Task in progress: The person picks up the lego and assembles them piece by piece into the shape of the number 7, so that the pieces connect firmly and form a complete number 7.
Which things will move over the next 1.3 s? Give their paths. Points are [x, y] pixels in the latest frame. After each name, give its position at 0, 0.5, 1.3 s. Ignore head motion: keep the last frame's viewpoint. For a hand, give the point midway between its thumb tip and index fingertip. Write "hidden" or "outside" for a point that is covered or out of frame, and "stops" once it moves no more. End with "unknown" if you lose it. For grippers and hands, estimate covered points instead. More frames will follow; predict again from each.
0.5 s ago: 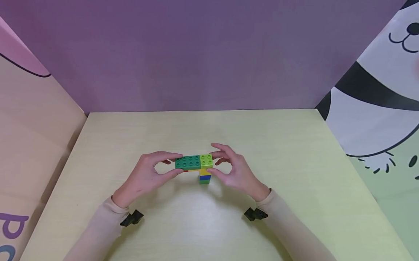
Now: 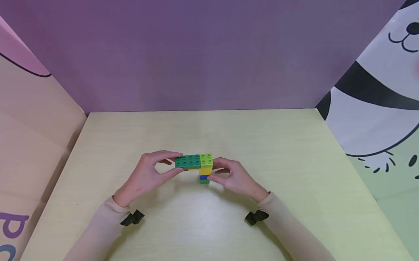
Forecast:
multicolored Lego assembly: [201, 167] [204, 158] [208, 152]
lime green square Lego brick: [206, 160] [207, 145] [210, 141]
left hand: [192, 163] [192, 149] [198, 143]
right hand: [215, 171] [218, 161] [220, 156]

